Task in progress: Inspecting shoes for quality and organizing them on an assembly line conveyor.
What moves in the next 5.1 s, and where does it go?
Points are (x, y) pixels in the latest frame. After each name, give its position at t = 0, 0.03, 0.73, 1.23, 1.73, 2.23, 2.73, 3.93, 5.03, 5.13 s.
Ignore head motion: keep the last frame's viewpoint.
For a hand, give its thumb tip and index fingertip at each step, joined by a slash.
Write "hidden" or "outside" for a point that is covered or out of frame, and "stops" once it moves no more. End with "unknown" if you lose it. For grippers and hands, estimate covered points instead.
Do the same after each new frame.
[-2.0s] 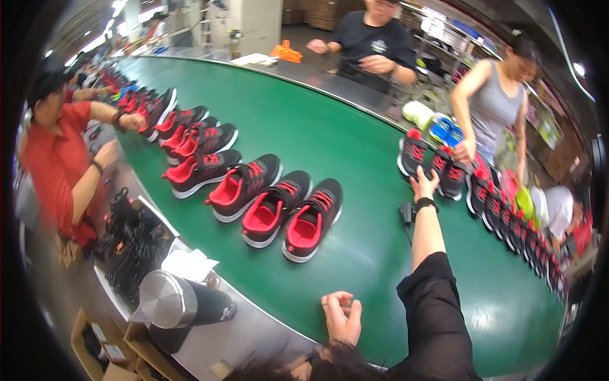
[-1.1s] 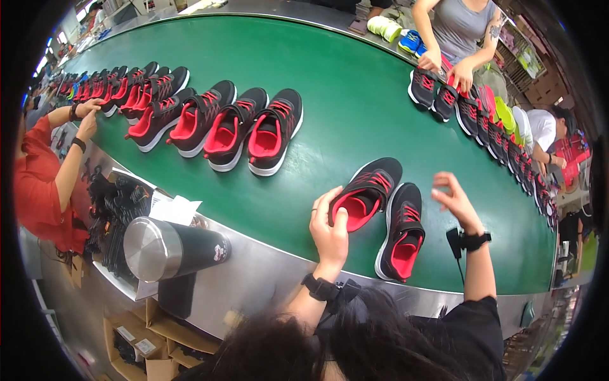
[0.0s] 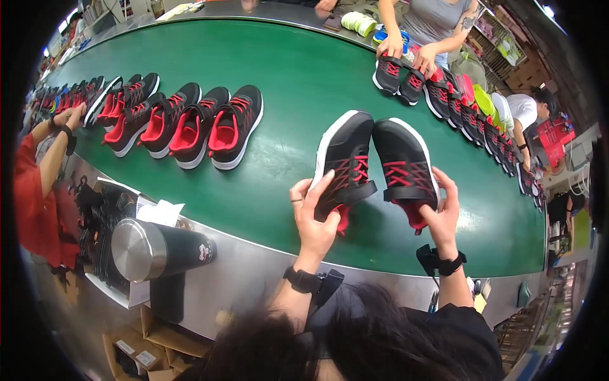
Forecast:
black and red sneaker: (344, 167) (347, 168) (361, 172) (350, 175) (296, 138) (273, 151) stops
black and red sneaker: (406, 171) (409, 172) (405, 180) (384, 176) (334, 136) (316, 160) stops
left hand: (331, 210)/(328, 174) (334, 211)/(332, 175) (345, 198)/(344, 176) (321, 202)/(314, 183) (317, 211)/(315, 202) (323, 211)/(328, 208) (376, 216)/(376, 218) (395, 213)/(395, 219) (386, 257)/(383, 251) (386, 258)/(383, 252)
right hand: (427, 205)/(436, 170) (428, 206)/(437, 172) (426, 201)/(414, 188) (361, 224)/(363, 201) (315, 175)/(315, 144) (416, 133)/(421, 123) (425, 138)/(428, 133) (409, 296)/(418, 271) (398, 294)/(411, 262) (399, 294)/(412, 264)

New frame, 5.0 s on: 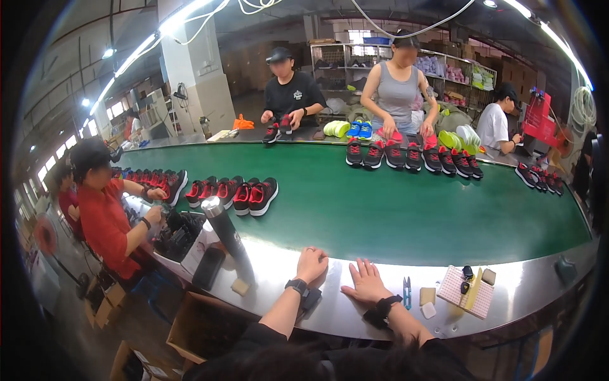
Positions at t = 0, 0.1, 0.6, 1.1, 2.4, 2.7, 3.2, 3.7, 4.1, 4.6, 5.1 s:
left hand: (325, 259)/(325, 258) (326, 261)/(325, 259) (328, 259)/(326, 256) (329, 260)/(330, 259) (332, 258)/(331, 259) (334, 259)/(334, 260) (334, 260)/(334, 261) (329, 259)/(331, 260) (333, 259)/(335, 259) (327, 250)/(323, 243) (241, 210)/(212, 210)

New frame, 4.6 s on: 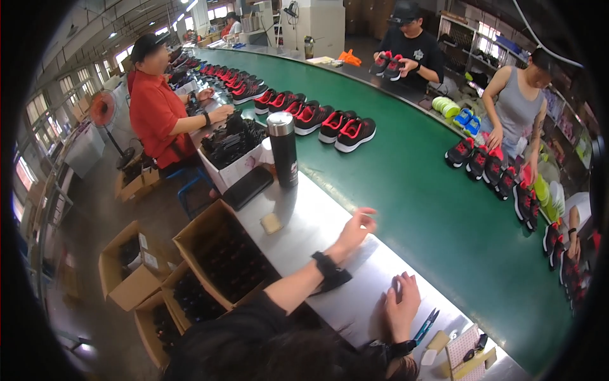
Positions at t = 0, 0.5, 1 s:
black thermos with steel lid: (284, 150) (289, 146) (393, 274)
left hand: (374, 225)/(375, 215) (307, 138)/(275, 126) (404, 283)/(401, 257)
right hand: (392, 292)/(399, 279) (392, 293)/(397, 281) (380, 283)/(429, 254)

